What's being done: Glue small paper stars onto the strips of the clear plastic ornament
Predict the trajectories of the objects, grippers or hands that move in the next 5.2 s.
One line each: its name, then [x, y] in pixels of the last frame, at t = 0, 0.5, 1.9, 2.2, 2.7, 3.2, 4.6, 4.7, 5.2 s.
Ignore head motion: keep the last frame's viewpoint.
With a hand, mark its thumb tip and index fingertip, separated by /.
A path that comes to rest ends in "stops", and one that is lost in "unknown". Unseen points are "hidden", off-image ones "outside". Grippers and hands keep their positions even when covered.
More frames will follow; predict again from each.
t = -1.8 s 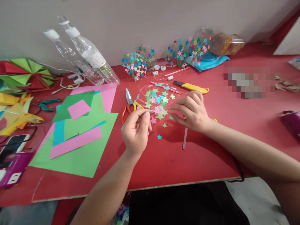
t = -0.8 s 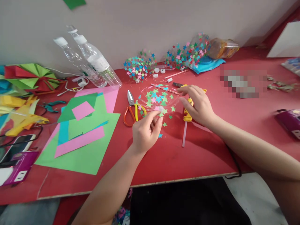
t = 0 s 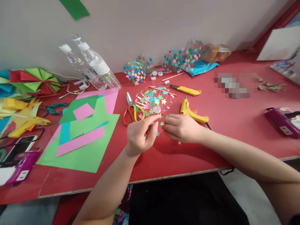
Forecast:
yellow hot glue gun: [187, 110] [187, 110] [187, 110] [185, 111] [191, 114] [183, 125] stops
small blue paper star: [158, 134] hidden [172, 124] [164, 119] [156, 111] [158, 112] stops
left hand: [155, 123]/[159, 115] [156, 120]/[160, 114] [169, 126]/[169, 129] [160, 122]/[160, 126] [153, 114]/[153, 117] [155, 116]/[155, 120] stops
right hand: [165, 129]/[166, 129] [157, 136]/[162, 137] [183, 121]/[182, 122] [195, 118]/[194, 113] [183, 122]/[187, 118] [178, 135]/[184, 134] [178, 133]/[188, 134] stops

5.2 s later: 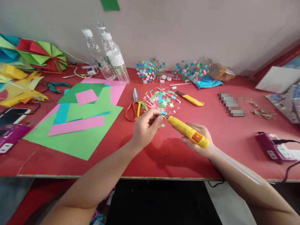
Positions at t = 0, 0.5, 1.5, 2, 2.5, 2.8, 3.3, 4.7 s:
yellow hot glue gun: [188, 131] [188, 132] [199, 111] [186, 119] [186, 116] stops
small blue paper star: [164, 113] [164, 114] [169, 119] [173, 125] [175, 130] [174, 126] [173, 119] [167, 118]
left hand: [162, 116]/[162, 120] [162, 116]/[162, 119] [166, 121]/[166, 124] [171, 125]/[170, 128] [174, 129]/[173, 133] [170, 125]/[172, 121] [167, 123]/[168, 111] [165, 121]/[166, 117]
right hand: [179, 137]/[188, 140] [180, 137]/[189, 140] [193, 119]/[195, 118] [192, 126]/[190, 120] [180, 133]/[176, 133] [184, 121]/[183, 122] [177, 119]/[177, 121] [171, 119]/[169, 119]

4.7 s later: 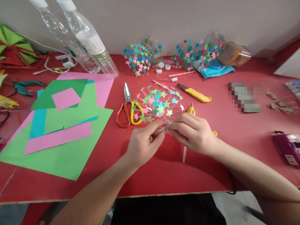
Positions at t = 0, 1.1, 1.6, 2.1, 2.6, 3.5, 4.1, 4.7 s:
left hand: [164, 131]/[166, 125] [165, 128]/[166, 128] [165, 126]/[166, 128] [162, 122]/[162, 125] [163, 123]/[161, 125] [162, 121]/[160, 123] [162, 122]/[160, 124] [163, 124]/[162, 125]
right hand: [173, 129]/[170, 130] [171, 127]/[171, 129] [171, 127]/[170, 130] [177, 128]/[174, 130] [182, 134]/[177, 135] [180, 136]/[175, 136] stops

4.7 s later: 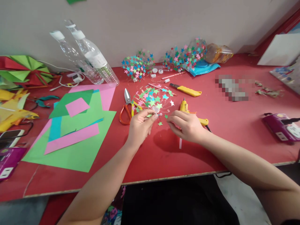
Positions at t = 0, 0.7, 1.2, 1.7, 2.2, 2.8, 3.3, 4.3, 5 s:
small blue paper star: hidden [163, 117] [162, 116] [158, 113] [156, 118] [156, 118] [156, 115] [160, 115] [160, 115]
left hand: [157, 115]/[157, 116] [161, 120]/[163, 118] [160, 121]/[164, 118] [158, 118]/[160, 112] [157, 119]/[159, 118] [157, 118]/[159, 116] [156, 119]/[159, 112] [149, 119]/[152, 119] [159, 133]/[155, 141]
right hand: [171, 122]/[167, 124] [166, 121]/[164, 116] [165, 118]/[165, 118] [167, 117]/[165, 113] [161, 121]/[154, 115] [160, 120]/[157, 117] [161, 118]/[159, 114] [172, 120]/[164, 121] [164, 126]/[166, 128]

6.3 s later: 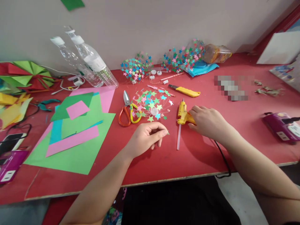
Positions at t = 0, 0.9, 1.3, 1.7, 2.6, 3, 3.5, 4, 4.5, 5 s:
yellow hot glue gun: [183, 114] [178, 131] [180, 128] [185, 129] [181, 129] stops
small green paper star: [167, 133] [170, 131] [171, 130] [149, 114] [151, 115] stops
left hand: [166, 131]/[165, 135] [168, 130]/[169, 135] [168, 132]/[169, 135] [148, 116]/[149, 119] [149, 117]/[151, 120] stops
right hand: [190, 121]/[191, 116] [173, 135]/[174, 132] [171, 135]/[177, 133] [175, 137]/[177, 135] [171, 136]/[180, 138] stops

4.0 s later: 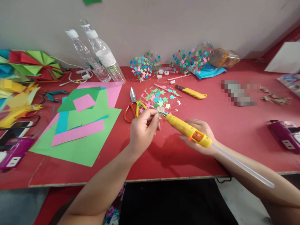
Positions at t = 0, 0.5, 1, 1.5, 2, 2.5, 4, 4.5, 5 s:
yellow hot glue gun: [188, 130] [188, 131] [188, 132] [188, 131] [203, 118] [189, 117] [187, 109] stops
small green paper star: [160, 112] [160, 112] [160, 113] [160, 113] [165, 117] [175, 125] [174, 118] [174, 121] [175, 122]
left hand: [158, 115]/[160, 119] [158, 115]/[160, 120] [158, 115]/[159, 119] [158, 115]/[160, 119] [162, 121]/[164, 122] [172, 125]/[173, 129] [169, 125]/[169, 114] [171, 126]/[173, 118] [168, 124]/[168, 117]
right hand: [179, 135]/[187, 138] [179, 135]/[188, 139] [179, 135]/[188, 139] [179, 135]/[190, 139] [189, 122]/[196, 125] [196, 123]/[195, 118] [180, 118]/[178, 122] [180, 122]/[179, 124] [180, 123]/[179, 125]

